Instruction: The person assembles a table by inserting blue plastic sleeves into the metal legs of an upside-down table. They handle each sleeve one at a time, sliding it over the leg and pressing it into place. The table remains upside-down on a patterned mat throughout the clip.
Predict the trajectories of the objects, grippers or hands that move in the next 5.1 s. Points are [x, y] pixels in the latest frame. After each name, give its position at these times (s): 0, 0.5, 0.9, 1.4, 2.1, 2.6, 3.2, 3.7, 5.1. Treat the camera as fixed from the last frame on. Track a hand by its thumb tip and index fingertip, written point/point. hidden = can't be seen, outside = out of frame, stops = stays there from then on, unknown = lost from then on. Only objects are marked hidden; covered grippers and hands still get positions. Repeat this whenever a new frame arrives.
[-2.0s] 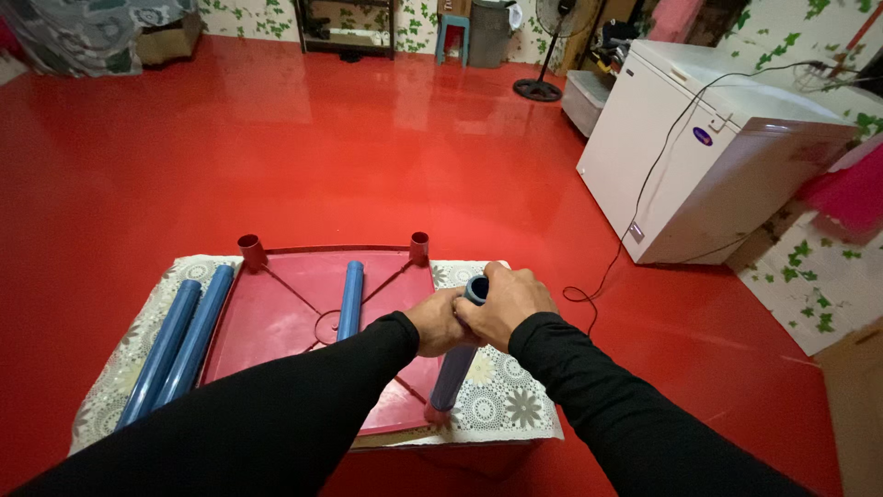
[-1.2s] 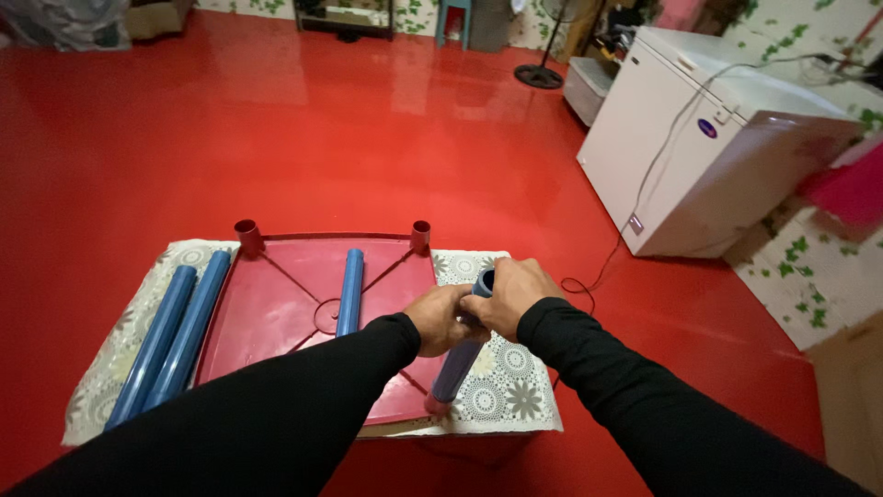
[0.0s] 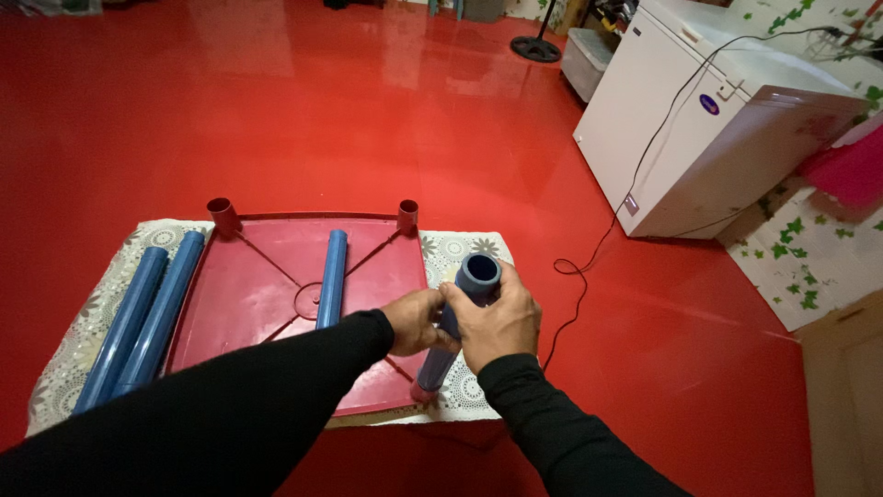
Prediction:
blue plastic tube leg: [451, 335] [456, 314] [454, 323] [451, 334] [460, 320] [457, 315] [455, 328] [457, 331] [460, 339]
left hand: [458, 347]/[463, 314] [477, 332]/[443, 309] [476, 353]/[451, 300] [444, 347]/[466, 333] [479, 337]/[448, 317] [486, 339]/[449, 308] [437, 325]/[451, 317] [469, 341]/[463, 310] [450, 349]/[461, 343]
right hand: [447, 285]/[474, 278] [471, 312]/[454, 277] [460, 318]/[477, 237] [437, 301]/[492, 283] [472, 318]/[456, 276] [469, 321]/[466, 255] [444, 282]/[482, 276] [454, 298]/[466, 278] [458, 293]/[498, 276]

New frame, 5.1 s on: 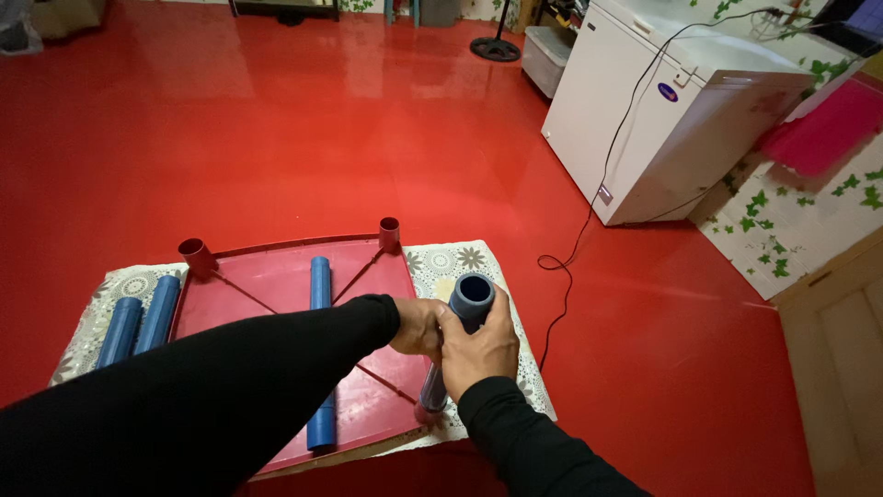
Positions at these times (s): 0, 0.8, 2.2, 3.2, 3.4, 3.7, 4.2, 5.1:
blue plastic tube leg: [448, 352] [454, 339] [452, 343] [451, 342] [450, 346] [451, 347] [461, 337] [459, 335]
left hand: [441, 362]/[451, 355] [476, 359]/[448, 328] [460, 354]/[457, 325] [438, 366]/[451, 297] [447, 355]/[456, 328] [454, 354]/[458, 326] [489, 350]/[447, 330] [453, 340]/[466, 324]
right hand: [440, 308]/[478, 286] [465, 340]/[443, 300] [450, 316]/[467, 297] [432, 330]/[488, 289] [439, 311]/[476, 297] [444, 309]/[471, 305] [477, 329]/[459, 296] [446, 286]/[489, 266]

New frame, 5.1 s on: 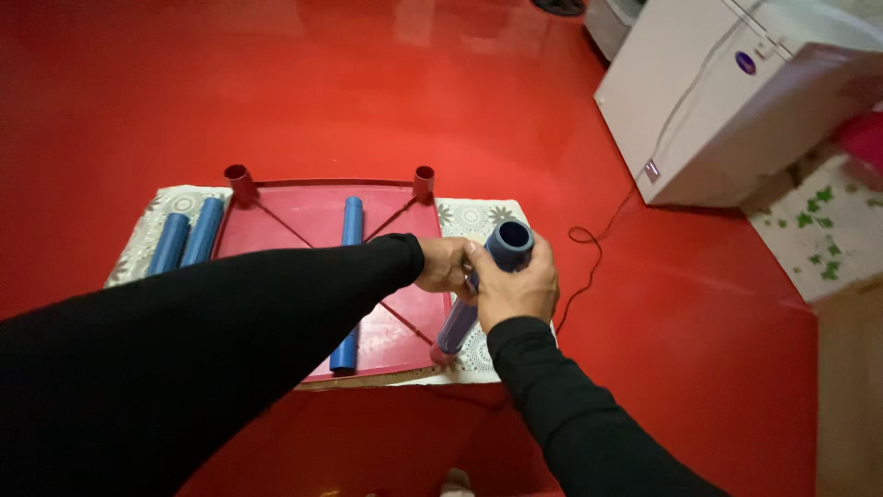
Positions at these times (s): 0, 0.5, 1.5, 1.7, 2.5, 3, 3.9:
left hand: [470, 300]/[484, 286] [484, 311]/[484, 279] [471, 292]/[493, 265] [457, 291]/[470, 276] [505, 300]/[460, 276] [458, 320]/[471, 260] [495, 312]/[469, 276]
right hand: [469, 241]/[517, 229] [480, 265]/[496, 251] [457, 262]/[535, 239] [465, 257]/[530, 236] [499, 275]/[473, 236] [463, 266]/[528, 248] [488, 289]/[479, 248]

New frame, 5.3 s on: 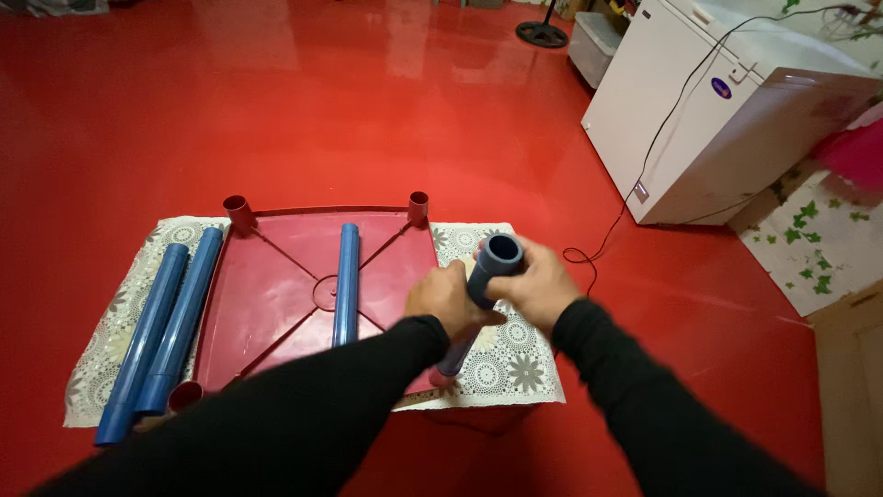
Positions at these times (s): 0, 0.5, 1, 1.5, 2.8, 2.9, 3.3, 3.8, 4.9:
blue plastic tube leg: [472, 312] [473, 311] [475, 289] [484, 262] [490, 308] [490, 311] [479, 322] [483, 328] [465, 323]
left hand: [501, 322]/[460, 290] [498, 341]/[467, 273] [494, 301]/[474, 272] [511, 220]/[463, 244] [461, 306]/[449, 304] [453, 316]/[444, 316] [452, 326]/[441, 320] [468, 329]/[458, 318] [454, 350]/[435, 322]
right hand: [484, 287]/[479, 250] [492, 290]/[476, 253] [501, 286]/[486, 231] [479, 281]/[493, 263] [483, 299]/[490, 303] [484, 305]/[492, 309] [474, 328]/[497, 319] [478, 343]/[499, 336] [474, 367]/[506, 325]

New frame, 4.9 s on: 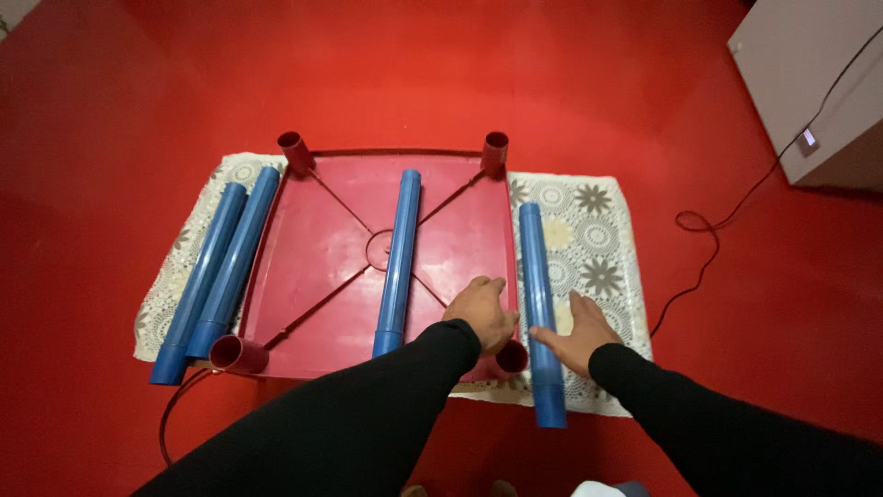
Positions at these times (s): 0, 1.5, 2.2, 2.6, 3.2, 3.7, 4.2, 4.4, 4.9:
blue plastic tube leg: [399, 262] [399, 262] [399, 262] [399, 262] [419, 272] [422, 246] [405, 163] [407, 142] [421, 88]
left hand: [515, 315]/[498, 280] [393, 281]/[378, 234] [398, 284]/[389, 253] [423, 305]/[414, 277] [440, 331]/[427, 320] [440, 311]/[429, 297] [435, 238]/[418, 218] [434, 225]/[418, 192] [450, 167]/[428, 96]
right hand: [534, 334]/[577, 293] [420, 273]/[471, 229] [424, 274]/[468, 233] [430, 285]/[469, 260] [428, 311]/[447, 308] [432, 289]/[456, 282] [422, 217]/[448, 209] [424, 202]/[452, 192] [437, 195]/[466, 168]

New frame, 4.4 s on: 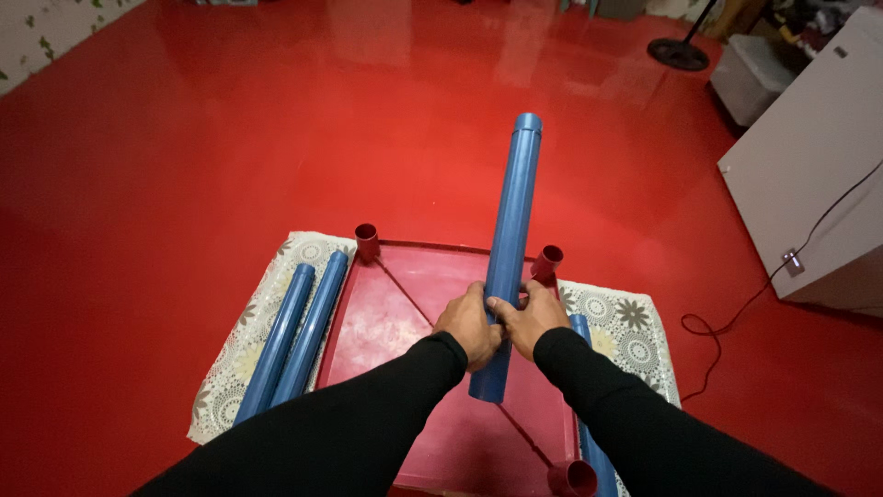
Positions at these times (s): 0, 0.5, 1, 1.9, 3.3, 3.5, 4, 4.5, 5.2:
blue plastic tube leg: [506, 258] [541, 222] [576, 215] [619, 224] [616, 226] [614, 228] [609, 234] [609, 239] [601, 258]
left hand: [504, 327]/[485, 290] [537, 279]/[507, 205] [590, 223]/[570, 185] [603, 244]/[589, 203] [611, 233]/[607, 198] [609, 236]/[603, 202] [605, 243]/[600, 207] [601, 248]/[597, 214] [596, 257]/[581, 232]
right hand: [491, 301]/[513, 289] [516, 302]/[539, 274] [528, 301]/[557, 266] [624, 164]/[644, 142] [618, 186]/[650, 158] [616, 189]/[648, 161] [609, 196]/[642, 169] [608, 206]/[640, 174] [601, 221]/[633, 197]

